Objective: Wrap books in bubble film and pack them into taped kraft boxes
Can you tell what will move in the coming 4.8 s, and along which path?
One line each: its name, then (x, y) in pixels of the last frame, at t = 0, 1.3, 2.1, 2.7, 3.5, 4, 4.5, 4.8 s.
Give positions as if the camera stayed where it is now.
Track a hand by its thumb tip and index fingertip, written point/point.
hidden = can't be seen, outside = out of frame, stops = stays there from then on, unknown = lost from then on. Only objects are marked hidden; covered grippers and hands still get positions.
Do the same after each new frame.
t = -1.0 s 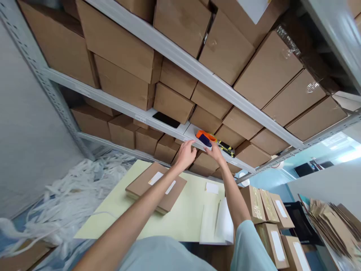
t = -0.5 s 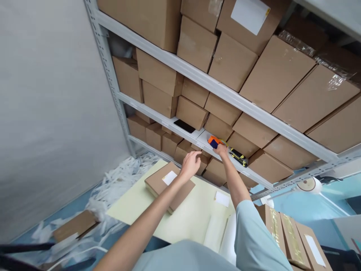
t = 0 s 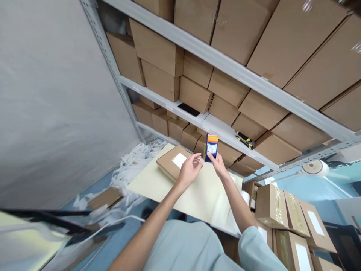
orange and blue tape dispenser: (211, 148) (197, 180) (193, 197) (211, 200) (209, 199) (209, 200) (197, 201) (193, 201)
flat kraft box with white label: (175, 163) (175, 163) (175, 163) (175, 163) (175, 163) (178, 162) (181, 160) (181, 159)
left hand: (201, 161)/(201, 155) (189, 178)/(192, 175) (189, 187)/(186, 192) (172, 188)/(170, 192) (177, 181)/(177, 179) (179, 178)/(171, 178) (181, 173)/(169, 165) (194, 165)/(182, 156)
right hand: (207, 150)/(206, 151) (195, 197)/(195, 187) (194, 210)/(194, 200) (213, 208)/(217, 202) (208, 207)/(212, 201) (206, 208)/(211, 203) (194, 210)/(198, 206) (190, 211)/(192, 205)

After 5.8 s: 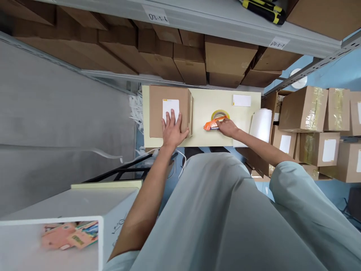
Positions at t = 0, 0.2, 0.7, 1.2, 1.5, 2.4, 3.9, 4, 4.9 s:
orange and blue tape dispenser: (217, 121) (206, 133) (207, 139) (203, 141) (229, 119) (206, 133) hidden hidden outside
flat kraft box with white label: (170, 111) (167, 119) (166, 123) (169, 121) (168, 119) (171, 119) (172, 122) (168, 124) (168, 124)
left hand: (189, 129)/(182, 112) (181, 141)/(176, 124) (183, 96)/(164, 89) (184, 109)/(164, 94) (185, 110)/(167, 92) (198, 125)/(196, 119) (205, 135)/(206, 137) (205, 133)/(205, 134) outside
right hand: (219, 128)/(217, 122) (210, 140)/(207, 134) (213, 143)/(209, 140) (208, 147)/(203, 142) (230, 127)/(230, 120) (210, 138)/(206, 134) unknown

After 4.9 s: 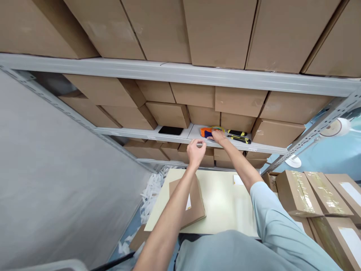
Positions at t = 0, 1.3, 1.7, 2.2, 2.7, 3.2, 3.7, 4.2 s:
flat kraft box with white label: (187, 202) (192, 195) (191, 196) (189, 198) (186, 201) (191, 189) (193, 191) (202, 176)
left hand: (202, 142)/(204, 143) (203, 208)/(203, 200) (204, 208)/(204, 200) (205, 210)/(206, 200) (196, 175)/(193, 172) (183, 175)/(181, 174) (185, 189)/(183, 188) (187, 190)/(185, 187)

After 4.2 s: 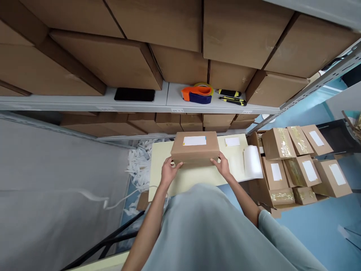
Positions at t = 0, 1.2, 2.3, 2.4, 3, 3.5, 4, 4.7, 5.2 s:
flat kraft box with white label: (195, 147) (200, 154) stops
white adhesive label with yellow mark: (232, 142) (232, 142) (241, 139) (241, 140) (254, 142) (221, 146) (197, 165) (186, 159) (189, 158)
left hand: (182, 162)/(178, 160) (217, 150)/(218, 146) (234, 146)/(236, 140) (232, 148)/(236, 142) (239, 146)/(239, 141) (224, 152)/(223, 154) (183, 164)/(185, 164) (178, 185)/(182, 180) (181, 184)/(184, 181)
right hand: (212, 159)/(214, 151) (229, 147)/(225, 146) (247, 136)/(246, 138) (248, 136)/(247, 139) (260, 140)/(256, 142) (220, 162)/(217, 156) (195, 162)/(200, 165) (182, 159)/(190, 164) (187, 158)/(194, 162)

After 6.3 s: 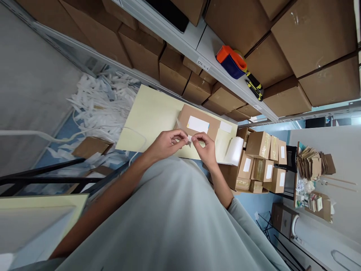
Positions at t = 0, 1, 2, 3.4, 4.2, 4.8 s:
white adhesive label with yellow mark: (190, 139) (183, 133) (210, 129) (205, 143) (201, 143) (199, 130)
right hand: (192, 137)/(191, 141) (189, 138)/(189, 142) (214, 139)/(212, 140) (213, 135)/(210, 136) (211, 148)/(209, 150) (210, 132)/(210, 135)

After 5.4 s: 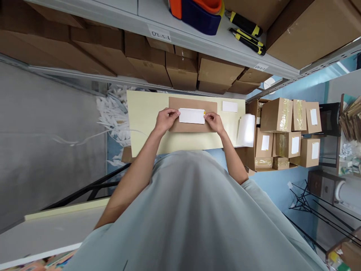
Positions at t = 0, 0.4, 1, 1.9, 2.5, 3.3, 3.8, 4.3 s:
flat kraft box with white label: (193, 114) (193, 114) (193, 114) (193, 114) (193, 114) (193, 114) (193, 114) (201, 118)
white adhesive label with yellow mark: (192, 116) (192, 116) (192, 116) (192, 116) (192, 116) (192, 116) (192, 116) (200, 114)
left hand: (180, 113)/(178, 113) (180, 113)/(179, 114) (180, 114)/(179, 114) (182, 116)/(179, 114) (182, 108)/(178, 105) (185, 119)/(180, 106) (171, 118)/(163, 110) (172, 122)/(172, 118)
right hand: (202, 114)/(205, 118) (202, 114)/(205, 118) (203, 114)/(204, 117) (205, 116)/(205, 117) (205, 110)/(205, 111) (200, 120)/(203, 110) (210, 121)/(215, 114) (212, 133)/(219, 125)

